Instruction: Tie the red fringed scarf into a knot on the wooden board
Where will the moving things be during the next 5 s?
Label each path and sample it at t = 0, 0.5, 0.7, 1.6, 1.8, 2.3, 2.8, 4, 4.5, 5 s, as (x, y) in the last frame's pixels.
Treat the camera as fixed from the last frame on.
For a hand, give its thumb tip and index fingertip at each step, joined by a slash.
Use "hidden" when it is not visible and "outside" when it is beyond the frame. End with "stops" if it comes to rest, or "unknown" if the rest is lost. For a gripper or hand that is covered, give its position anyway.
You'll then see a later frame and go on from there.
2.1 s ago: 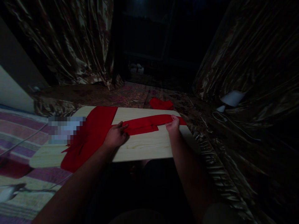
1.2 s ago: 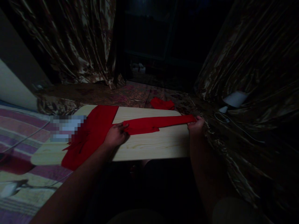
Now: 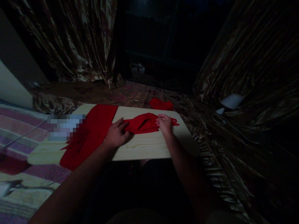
narrow red fringed scarf: (141, 124) (143, 125) (143, 125) (148, 124) (149, 123) (149, 124) (149, 124) (146, 123) (149, 123) (151, 125)
left hand: (129, 131)/(128, 122) (135, 136)/(137, 127) (137, 133)/(136, 128) (145, 127)/(145, 118) (145, 126)/(145, 118) (144, 127)/(145, 118) (144, 127)/(145, 118) (146, 126)/(145, 118) (143, 129)/(137, 113) (146, 130)/(145, 120)
right hand: (157, 117)/(158, 115) (175, 126)/(171, 125) (175, 125)/(172, 125) (161, 124)/(160, 123) (165, 119)/(164, 118) (169, 125)/(166, 124) (168, 125)/(167, 124) (149, 126)/(147, 118) (167, 103)/(164, 100) (180, 122)/(180, 116)

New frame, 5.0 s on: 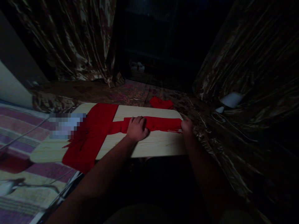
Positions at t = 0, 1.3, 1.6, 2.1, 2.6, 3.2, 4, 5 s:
narrow red fringed scarf: (151, 124) (151, 122) (150, 124) (150, 123) (148, 124) (145, 125) (147, 121) (149, 115)
left hand: (146, 128)/(145, 119) (142, 125)/(141, 115) (143, 127)/(143, 125) (143, 125)/(143, 123) (133, 123)/(134, 118) (140, 126)/(138, 120) (147, 129)/(140, 119) (134, 111)/(135, 105)
right hand: (180, 120)/(180, 114) (177, 112)/(178, 111) unknown

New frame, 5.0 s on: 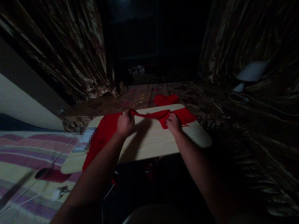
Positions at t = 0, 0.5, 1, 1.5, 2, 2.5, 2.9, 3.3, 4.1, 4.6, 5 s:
narrow red fringed scarf: (149, 116) (146, 113) (144, 125) (136, 115) (139, 119) (138, 119) (138, 120) (141, 118) (142, 115) (144, 114) (145, 115)
left hand: (132, 115)/(133, 109) (128, 106)/(127, 96) (123, 122)/(124, 118) (121, 122)/(121, 117) (121, 122)/(121, 117) (121, 122)/(121, 117) (121, 122)/(122, 117) (121, 123)/(121, 117) (125, 123)/(122, 117) (127, 117)/(128, 117) (127, 116)/(126, 113)
right hand: (167, 120)/(167, 115) (167, 119)/(167, 115) (158, 122)/(159, 117) (157, 105)/(154, 104) (135, 131)/(139, 129) (128, 134)/(128, 131) (136, 145)/(137, 141) (148, 125)/(146, 121) (132, 145)/(133, 135) (139, 141)/(138, 140) (144, 143)/(145, 141)

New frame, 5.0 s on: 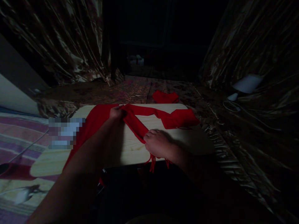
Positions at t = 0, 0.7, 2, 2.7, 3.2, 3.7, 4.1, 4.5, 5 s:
narrow red fringed scarf: (147, 111) (148, 111) (151, 108) (154, 108) (154, 109) (153, 109) stops
left hand: (125, 109)/(124, 106) (124, 114)/(126, 109) (132, 113)/(131, 105) (138, 119)/(133, 112) stops
right hand: (144, 144)/(146, 142) (162, 116)/(161, 114) (171, 111)/(169, 111) (165, 124)/(167, 120) (165, 124)/(166, 119) (170, 122)/(168, 119) (180, 106)/(177, 104) (184, 107)/(181, 103) (167, 138)/(162, 128)

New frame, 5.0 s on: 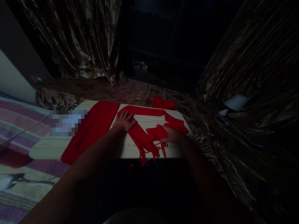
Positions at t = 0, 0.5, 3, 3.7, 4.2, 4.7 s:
right hand: (162, 139)/(158, 130) (157, 121)/(157, 119) (155, 127)/(153, 126) (146, 134)/(142, 130) (144, 137)/(137, 131) unknown

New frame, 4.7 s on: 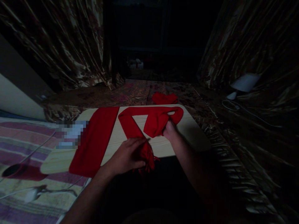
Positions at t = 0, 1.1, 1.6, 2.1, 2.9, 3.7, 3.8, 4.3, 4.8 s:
left hand: (143, 161)/(146, 141) (146, 163)/(148, 146) (145, 160)/(150, 145) (135, 131)/(138, 130) (154, 136)/(159, 127) (141, 145)/(139, 133) stops

